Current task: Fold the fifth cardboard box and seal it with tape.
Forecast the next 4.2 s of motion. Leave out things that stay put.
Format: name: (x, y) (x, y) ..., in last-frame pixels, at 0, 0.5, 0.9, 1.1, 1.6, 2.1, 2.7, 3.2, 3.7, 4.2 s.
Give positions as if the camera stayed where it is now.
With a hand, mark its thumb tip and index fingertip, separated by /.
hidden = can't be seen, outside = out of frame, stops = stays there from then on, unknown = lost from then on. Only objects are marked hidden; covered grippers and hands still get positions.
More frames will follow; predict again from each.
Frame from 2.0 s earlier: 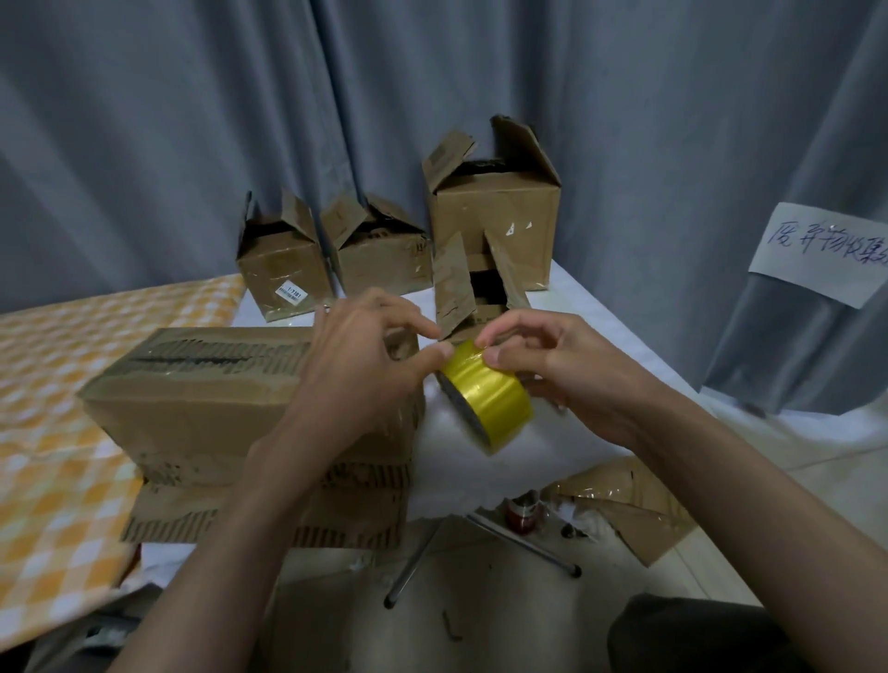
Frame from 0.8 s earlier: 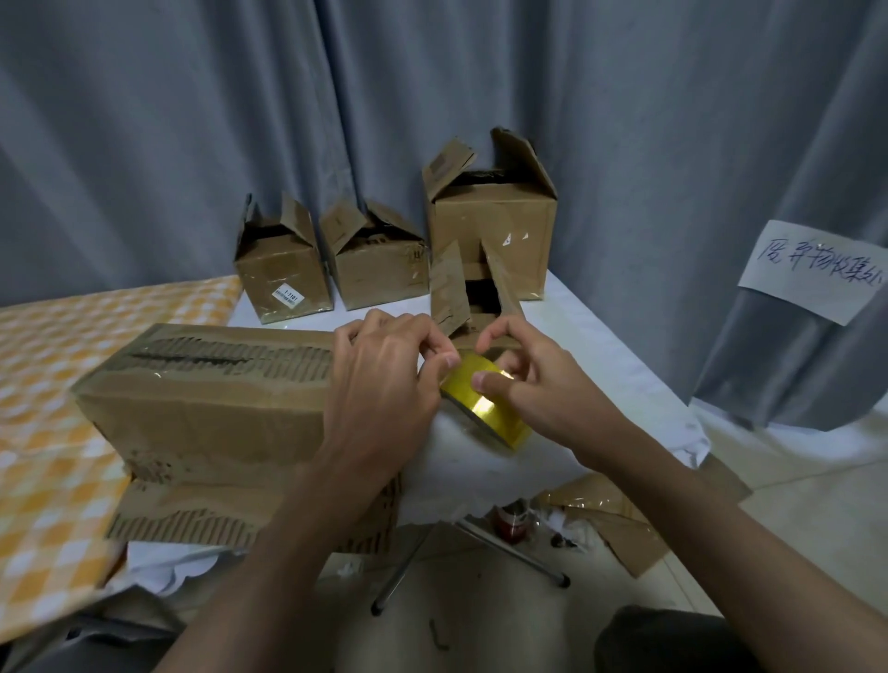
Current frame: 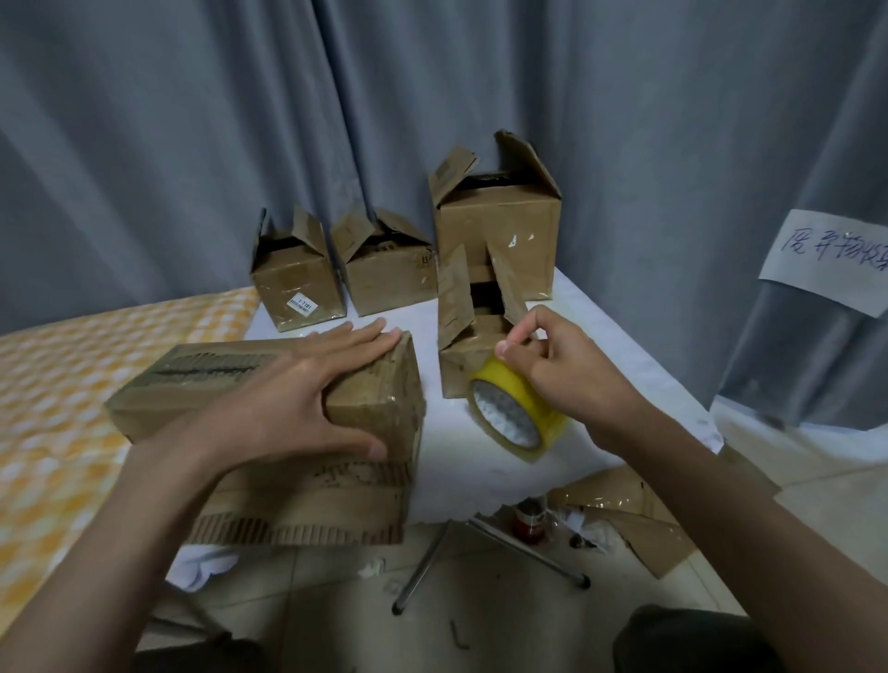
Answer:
long brown cardboard box: (277, 427) (260, 467) (261, 462) (261, 456) (259, 470) (259, 470) (259, 470) (259, 470) (259, 470) (244, 448)
yellow packing tape roll: (516, 409) (497, 406) (480, 408) (472, 399) (458, 391) (459, 387) (447, 437) (432, 479) (432, 480) (419, 425)
left hand: (392, 453)/(406, 321) (411, 417)/(402, 335) (421, 420)/(416, 340) (416, 359)/(404, 295) (429, 326)/(420, 327) (408, 320)/(401, 325) (375, 309)/(377, 312) (379, 307)/(381, 315) (379, 315)/(380, 303) (355, 336)/(373, 317)
right hand: (496, 336)/(506, 347) (471, 329)/(483, 338) (452, 331)/(463, 338) (444, 324)/(455, 330) (434, 318)/(444, 316) (451, 356)/(451, 375) (443, 376)/(440, 401) (419, 399)/(422, 430) (408, 414)/(409, 441) (393, 364)/(397, 388)

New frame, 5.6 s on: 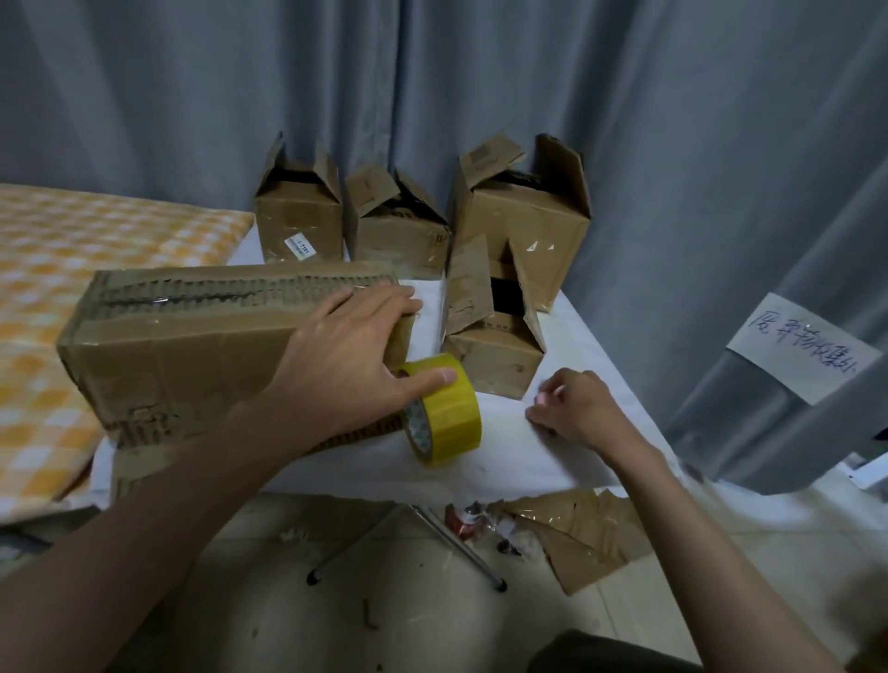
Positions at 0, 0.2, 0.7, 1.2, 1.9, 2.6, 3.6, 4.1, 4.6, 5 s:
yellow packing tape roll: (441, 409) (439, 409) (439, 405) (439, 405) (441, 406) (442, 406) (440, 410) (464, 408) (454, 401) (461, 372)
small pink box cutter: (542, 400) (575, 387) (495, 355) (490, 322) (451, 331) (497, 389) hidden hidden hidden hidden
left hand: (455, 367)/(423, 295) (453, 364)/(423, 292) (454, 361)/(421, 292) (454, 359)/(423, 289) (458, 362)/(423, 293) (459, 362)/(424, 290) (441, 310)/(425, 296) (433, 329)/(436, 269) (451, 351)/(452, 353) (443, 319)/(443, 323)
right hand: (529, 410)/(540, 397) (543, 402)/(558, 395) (482, 357)/(491, 354) (482, 330)/(480, 321) (455, 337)/(439, 331) (491, 396)/(491, 389) (429, 354)/(427, 355) (479, 360)/(470, 358) (470, 356)/(462, 332) (457, 368)/(454, 352)

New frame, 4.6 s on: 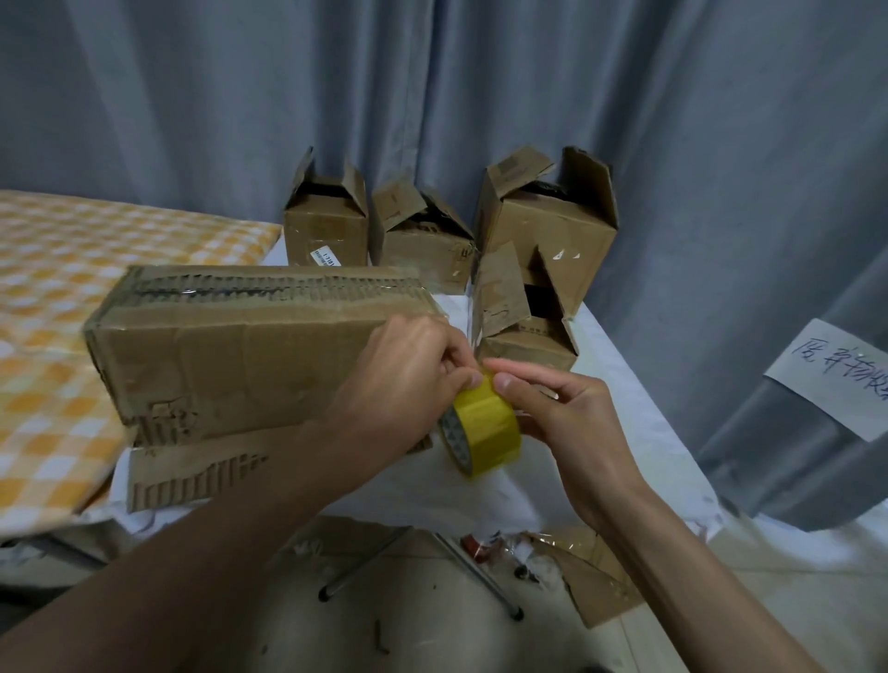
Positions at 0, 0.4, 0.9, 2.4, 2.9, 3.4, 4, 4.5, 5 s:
long brown cardboard box: (264, 368) (264, 368) (264, 368) (255, 397) (258, 400) (255, 398) (255, 397) (249, 395) (242, 397)
yellow packing tape roll: (480, 426) (488, 396) (514, 401) (617, 429) stops
left hand: (477, 373)/(478, 375) (471, 340)/(471, 345) (498, 341)/(494, 344) (410, 398)/(416, 350) (417, 408)/(413, 356) (415, 404)/(407, 331) (413, 397)/(403, 332) (408, 381)/(397, 357) (402, 372)/(398, 328)
right hand: (497, 379)/(489, 353) (483, 391)/(481, 374) (519, 389)/(526, 372) (438, 278)/(411, 284) (440, 300)/(410, 317) (416, 343)/(403, 324) (430, 343)/(406, 327) (410, 354)/(405, 334) (408, 351)/(393, 310)

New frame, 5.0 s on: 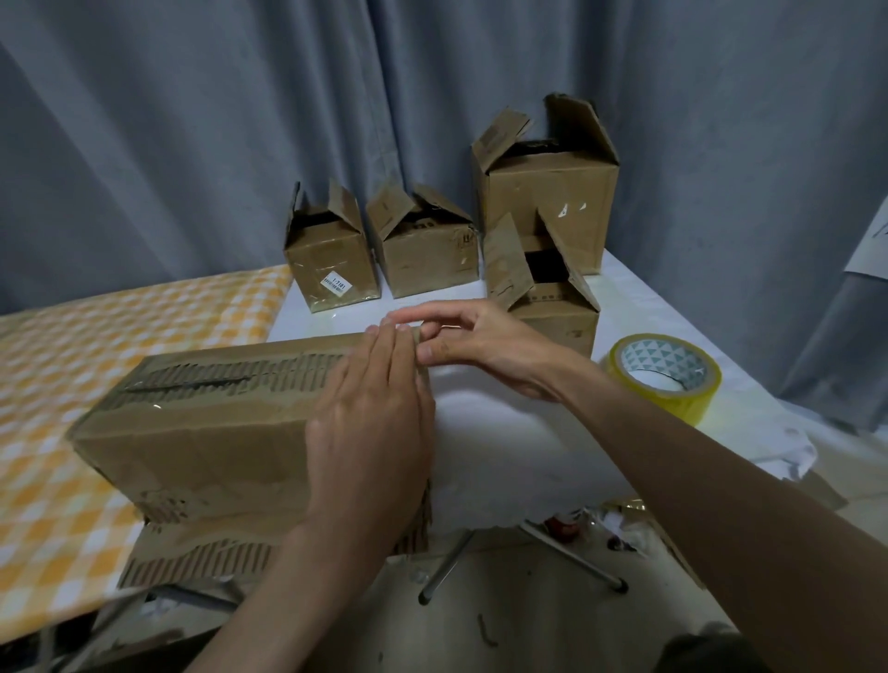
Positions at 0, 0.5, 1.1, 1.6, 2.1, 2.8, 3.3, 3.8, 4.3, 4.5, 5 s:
long brown cardboard box: (264, 438) (261, 442) (284, 422) (309, 405) (320, 375) (368, 357) (359, 354) stops
yellow packing tape roll: (662, 379) (662, 379) (662, 379) (662, 379) (662, 379) (651, 376) (537, 395) (533, 418) (545, 391) (546, 371) (517, 358)
left hand: (412, 377)/(399, 334) (410, 377)/(399, 335) (324, 391)/(326, 316) (195, 310)/(227, 345) (292, 421)/(295, 340) (385, 373)/(395, 321) (459, 365)/(461, 304) (456, 357)/(460, 356) (379, 337)/(375, 348) (313, 324)/(304, 342) (284, 352)/(267, 365)
right hand: (416, 354)/(394, 317) (413, 336)/(396, 326) (442, 270)/(441, 279) (400, 345)/(428, 296) (378, 321)/(383, 302) (648, 403)/(637, 380) (542, 423)/(538, 403) (532, 431)/(529, 415) (511, 336)/(557, 373) (482, 303)/(546, 340) (427, 312)/(481, 312)

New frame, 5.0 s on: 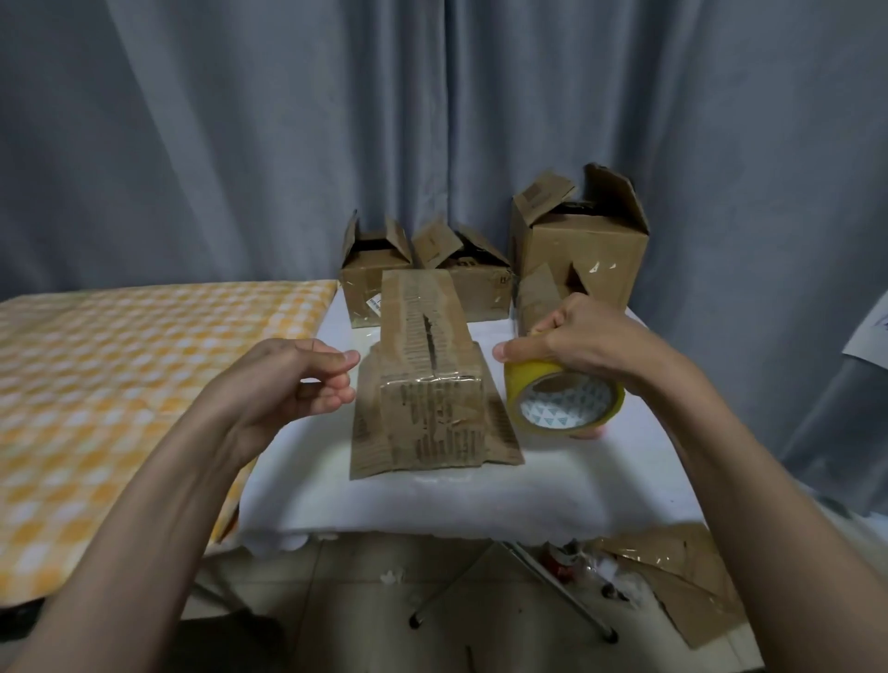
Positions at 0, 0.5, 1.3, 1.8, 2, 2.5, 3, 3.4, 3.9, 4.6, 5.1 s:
long brown cardboard box: (430, 372) (430, 372) (405, 384) (409, 383) stops
yellow packing tape roll: (563, 393) (548, 413) (510, 433) (518, 447) stops
small pink box cutter: (583, 427) (583, 427) (583, 427) (583, 427) (583, 427) (583, 380) (513, 369) (500, 379) (547, 360) hidden hidden
left hand: (363, 362)/(348, 371) (387, 384)/(374, 406) (483, 393)/(437, 337) (501, 412)/(435, 351) (500, 413)/(434, 353) (502, 414)/(433, 348) (501, 414)/(435, 348) (501, 411)/(435, 351) (501, 412)/(434, 349) (505, 414)/(436, 346) (477, 363)/(445, 360)
right hand: (488, 344)/(532, 350) (484, 373)/(525, 382) (487, 377)/(498, 412) (487, 395)/(502, 436) (558, 373)/(556, 398) (575, 376)/(572, 388) (507, 380)/(490, 363) (496, 391)/(486, 381) (524, 368)/(533, 365) (526, 363)/(517, 374) (479, 392)/(477, 398)

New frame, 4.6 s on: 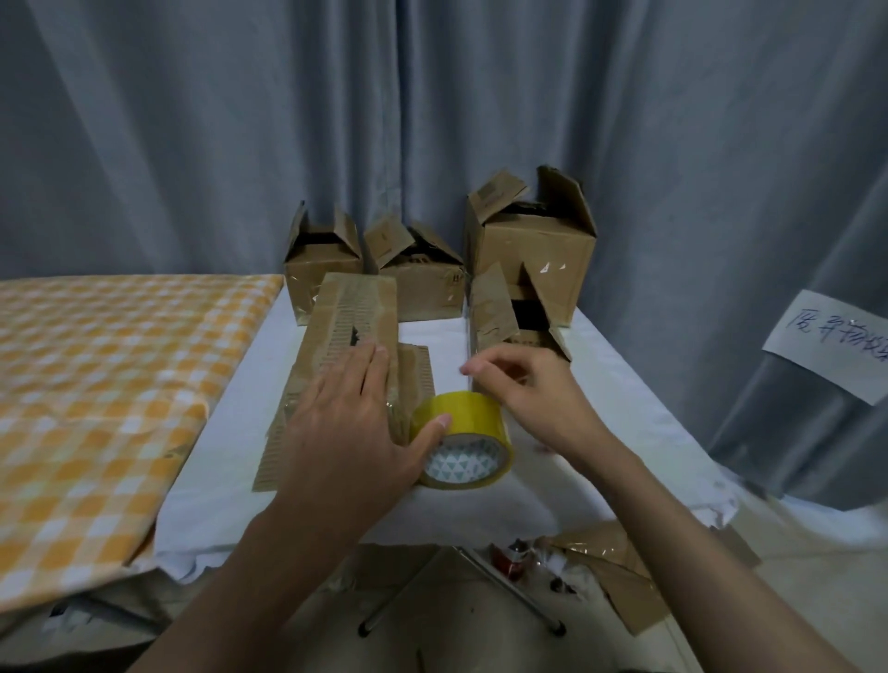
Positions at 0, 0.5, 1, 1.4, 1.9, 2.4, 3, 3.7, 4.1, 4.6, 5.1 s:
yellow packing tape roll: (461, 440) (461, 446) (482, 444) (498, 449) (480, 439) (531, 432) (640, 411) (627, 426) stops
left hand: (446, 415)/(378, 345) (419, 363)/(387, 360) (416, 377)/(384, 352) (492, 383)/(460, 365) (455, 397)/(450, 391) (484, 377)/(479, 375) (400, 353)/(396, 342) (303, 364)/(289, 368) (312, 368)/(298, 422) (308, 379)/(309, 442) (333, 411)/(321, 433)
right hand: (470, 362)/(462, 373) (422, 393)/(419, 399) (470, 387)/(464, 391) (492, 400)/(488, 386) (477, 423)/(481, 387) (522, 413)/(528, 408) (632, 398)/(631, 378) (416, 361)/(412, 383) (398, 359)/(423, 414) (407, 359)/(429, 419) (400, 404)/(429, 421)

